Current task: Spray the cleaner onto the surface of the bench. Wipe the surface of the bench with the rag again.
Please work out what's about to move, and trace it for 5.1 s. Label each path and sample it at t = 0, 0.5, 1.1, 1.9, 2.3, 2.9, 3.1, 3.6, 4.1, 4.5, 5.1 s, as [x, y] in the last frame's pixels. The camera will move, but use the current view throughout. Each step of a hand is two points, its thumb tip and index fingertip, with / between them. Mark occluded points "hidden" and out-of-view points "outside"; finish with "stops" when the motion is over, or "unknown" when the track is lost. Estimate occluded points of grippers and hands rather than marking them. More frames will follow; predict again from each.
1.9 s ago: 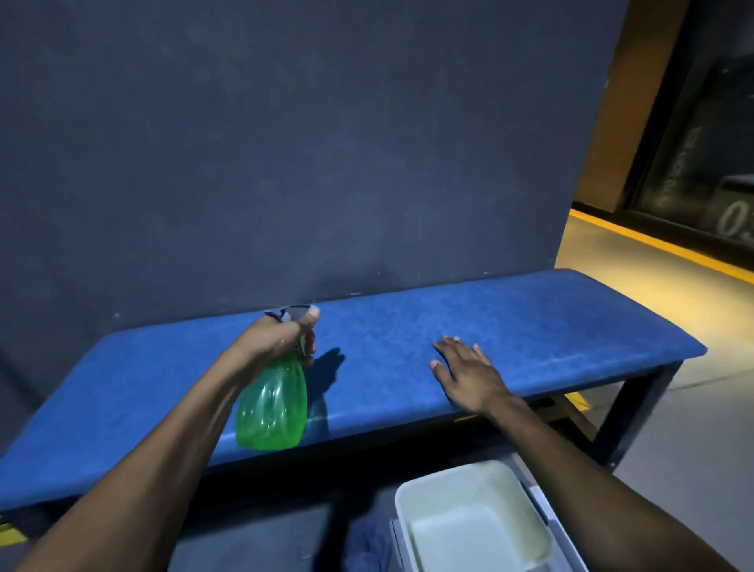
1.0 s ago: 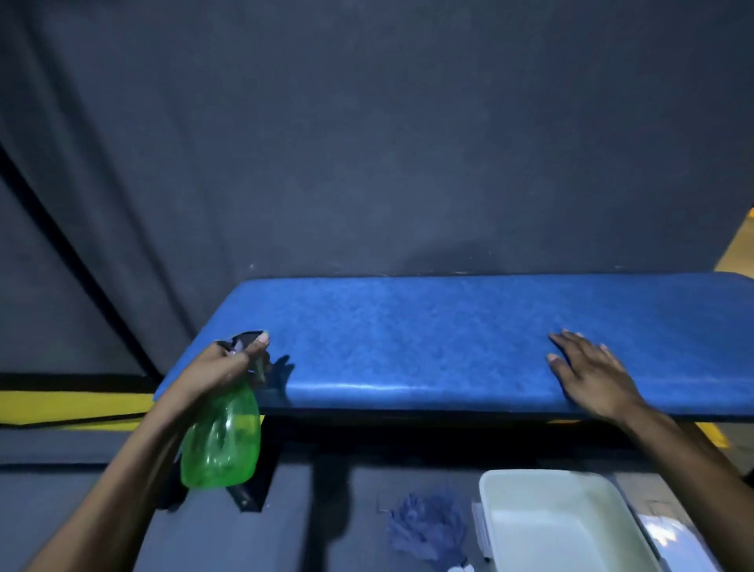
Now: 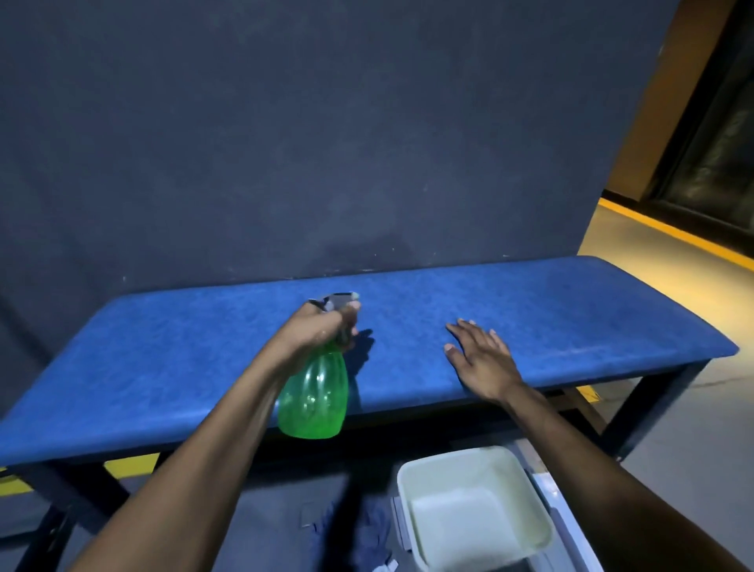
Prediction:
green spray bottle: [316, 382] [172, 425] [309, 383] [255, 423] [183, 533] outside outside outside outside outside hidden
blue-purple rag: [353, 531] [353, 531] [353, 531] [353, 531] [353, 531] [353, 531] [332, 539] [353, 528] [336, 500] [320, 320] [251, 313]
left hand: [359, 307]/[360, 309] [218, 328]/[223, 343] [343, 298]/[342, 317] [280, 328]/[286, 327] [196, 467]/[207, 458] outside/[234, 564] outside/[246, 541] [219, 368]/[212, 337] [230, 362]/[220, 334] [222, 364]/[222, 335] [183, 361]/[173, 336]
right hand: [451, 344]/[451, 324] [450, 348]/[452, 326] [451, 346]/[452, 325] [450, 344]/[452, 325] [449, 348]/[451, 328] [327, 465]/[326, 461] [325, 540]/[326, 525] [346, 554]/[338, 540] [322, 505]/[320, 480] [301, 320]/[302, 292] [192, 323]/[221, 307]

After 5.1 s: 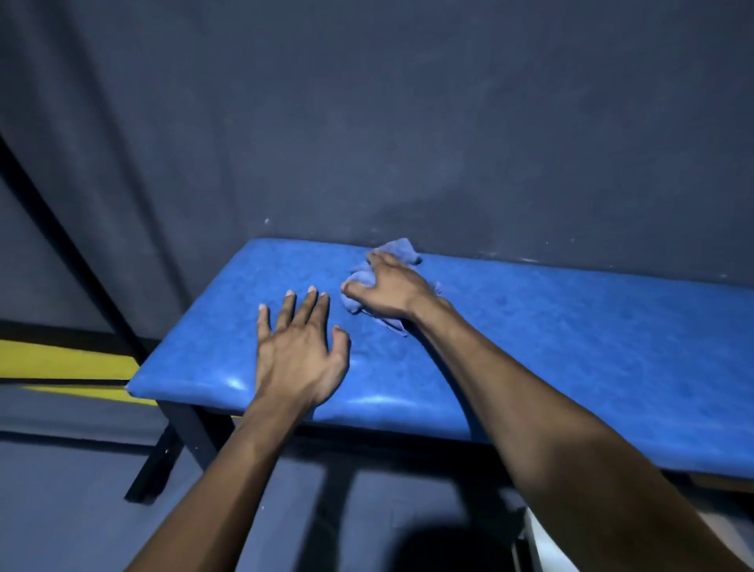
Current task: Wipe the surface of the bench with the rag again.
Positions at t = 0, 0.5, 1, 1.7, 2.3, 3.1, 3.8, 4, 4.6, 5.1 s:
blue-purple rag: [384, 284] [574, 341] [457, 366] [430, 348] [386, 285] [406, 344] [566, 316] [595, 380] [576, 318] [557, 362]
left hand: [337, 329]/[322, 296] [348, 330]/[337, 295] [348, 330]/[339, 294] [358, 332]/[356, 298] [345, 328]/[326, 295] [337, 325]/[319, 290] [354, 333]/[343, 296] [366, 333]/[355, 296] [452, 333]/[438, 297] [457, 335]/[442, 294]
right hand: [346, 286]/[369, 272] [563, 334]/[558, 321] [458, 373]/[452, 333] [429, 352]/[424, 315] [371, 285]/[367, 276] [392, 351]/[382, 307] [568, 311]/[556, 280] [600, 380]/[587, 342] [589, 313]/[583, 302] [566, 348]/[556, 319]

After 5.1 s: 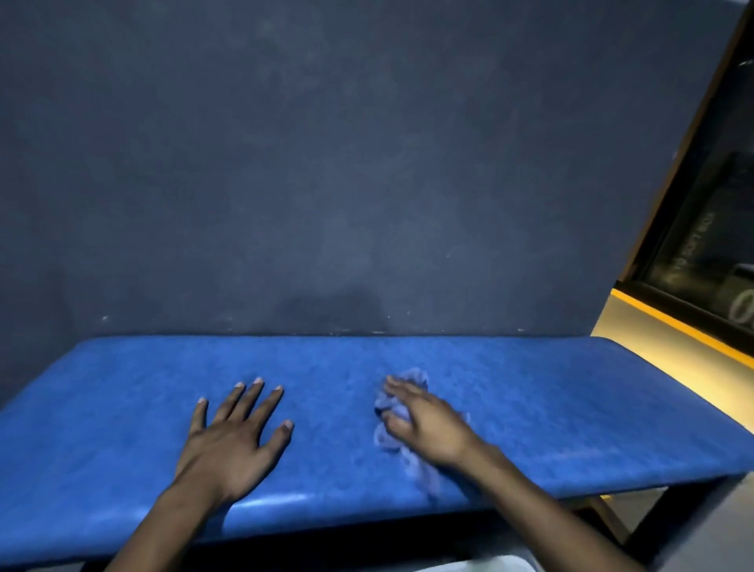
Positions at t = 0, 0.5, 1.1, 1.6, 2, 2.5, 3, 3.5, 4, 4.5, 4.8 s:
blue-purple rag: [402, 425] [451, 453] [339, 420] [482, 369] [512, 424] [438, 432] [546, 378] [586, 420] [517, 426] [480, 373] [326, 379]
left hand: [285, 420]/[280, 380] [283, 422]/[277, 380] [271, 422]/[268, 381] [291, 426]/[291, 386] [293, 428]/[294, 389] [299, 429]/[303, 394] [440, 420]/[430, 383] [439, 421]/[429, 383] [438, 421]/[424, 383] [288, 428]/[278, 387] [277, 421]/[269, 382]
right hand: [388, 415]/[384, 388] [441, 457]/[431, 419] [333, 440]/[330, 394] [473, 365]/[472, 369] [510, 421]/[496, 402] [438, 438]/[420, 409] [548, 368]/[536, 364] [584, 411]/[569, 394] [518, 421]/[499, 398] [470, 362]/[470, 371] [324, 394]/[310, 388]

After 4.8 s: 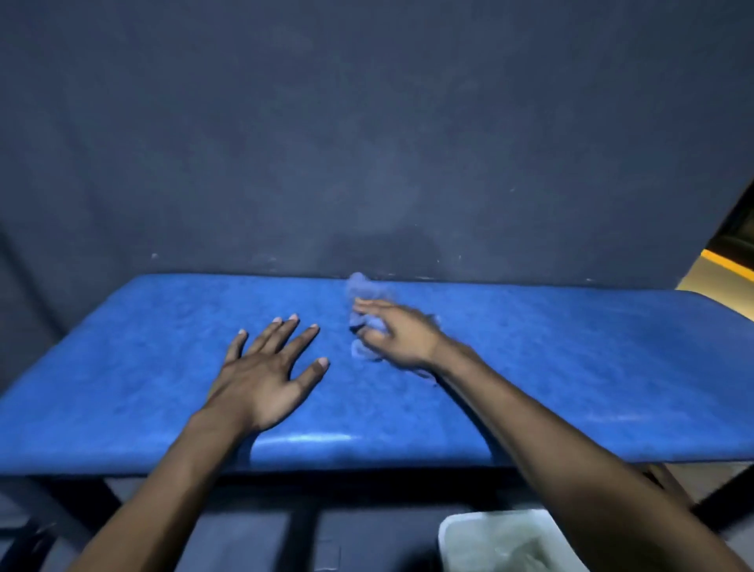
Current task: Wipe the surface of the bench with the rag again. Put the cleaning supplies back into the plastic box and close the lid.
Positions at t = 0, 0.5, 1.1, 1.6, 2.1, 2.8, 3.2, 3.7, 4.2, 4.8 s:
green spray bottle: hidden hidden hidden hidden hidden hidden outside outside outside [476, 569]
blue-purple rag: [372, 321] [417, 316] [355, 319] [391, 372] [363, 371] [358, 348] [498, 569] outside outside outside
left hand: [323, 359]/[313, 320] [320, 355]/[311, 318] [319, 355]/[312, 317] [320, 356]/[312, 316] [318, 355]/[310, 318] [320, 358]/[312, 322] [323, 381]/[313, 342] outside/[336, 567] outside [459, 558]/[460, 542]
right hand: [370, 335]/[355, 329] [424, 306]/[414, 294] [362, 312]/[354, 297] [401, 388]/[387, 351] [377, 378]/[364, 345] [354, 345]/[351, 337] [436, 452]/[431, 421] outside/[494, 551] [513, 546]/[511, 536] [457, 571]/[465, 537]

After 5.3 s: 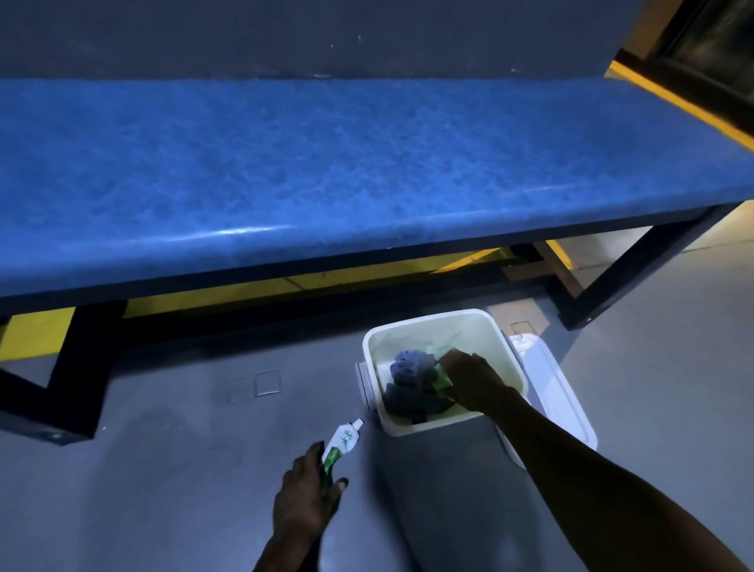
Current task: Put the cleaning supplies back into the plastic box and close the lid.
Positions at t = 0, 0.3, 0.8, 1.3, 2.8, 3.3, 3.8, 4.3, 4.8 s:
white and green tube: [335, 453] [330, 441] [420, 330] [413, 363] [404, 358] hidden hidden hidden hidden
white plastic box lid with handle: [549, 395] [549, 395] [549, 395] [549, 395] [607, 365] [423, 376] [422, 384] stops
left hand: [348, 485]/[321, 447] [329, 459]/[327, 453] [420, 355]/[414, 318] [339, 377]/[333, 352] [365, 382]/[372, 376] [335, 382]/[346, 379] [339, 386]/[344, 381] [349, 387]/[346, 381] [362, 391]/[361, 377]
right hand: [447, 404]/[449, 370] [461, 364]/[467, 350] [415, 323]/[395, 340] [445, 345]/[445, 352] [606, 360]/[620, 343] [433, 372]/[423, 350] [439, 383]/[422, 365] [438, 385]/[426, 366] [416, 390]/[396, 357]

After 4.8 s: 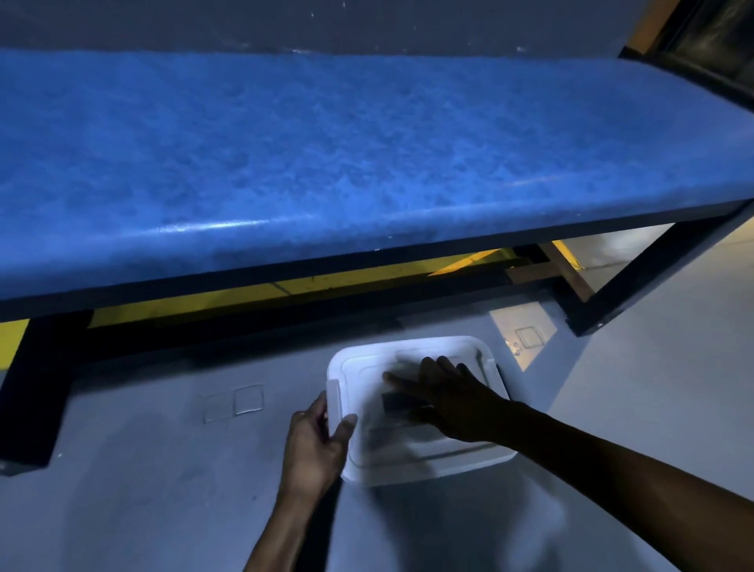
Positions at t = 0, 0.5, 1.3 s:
left hand: [351, 414]/[349, 398] [341, 414]/[345, 399] [342, 415]/[346, 415]
right hand: [412, 411]/[390, 373] [528, 352]/[518, 366] [509, 409]/[509, 416]

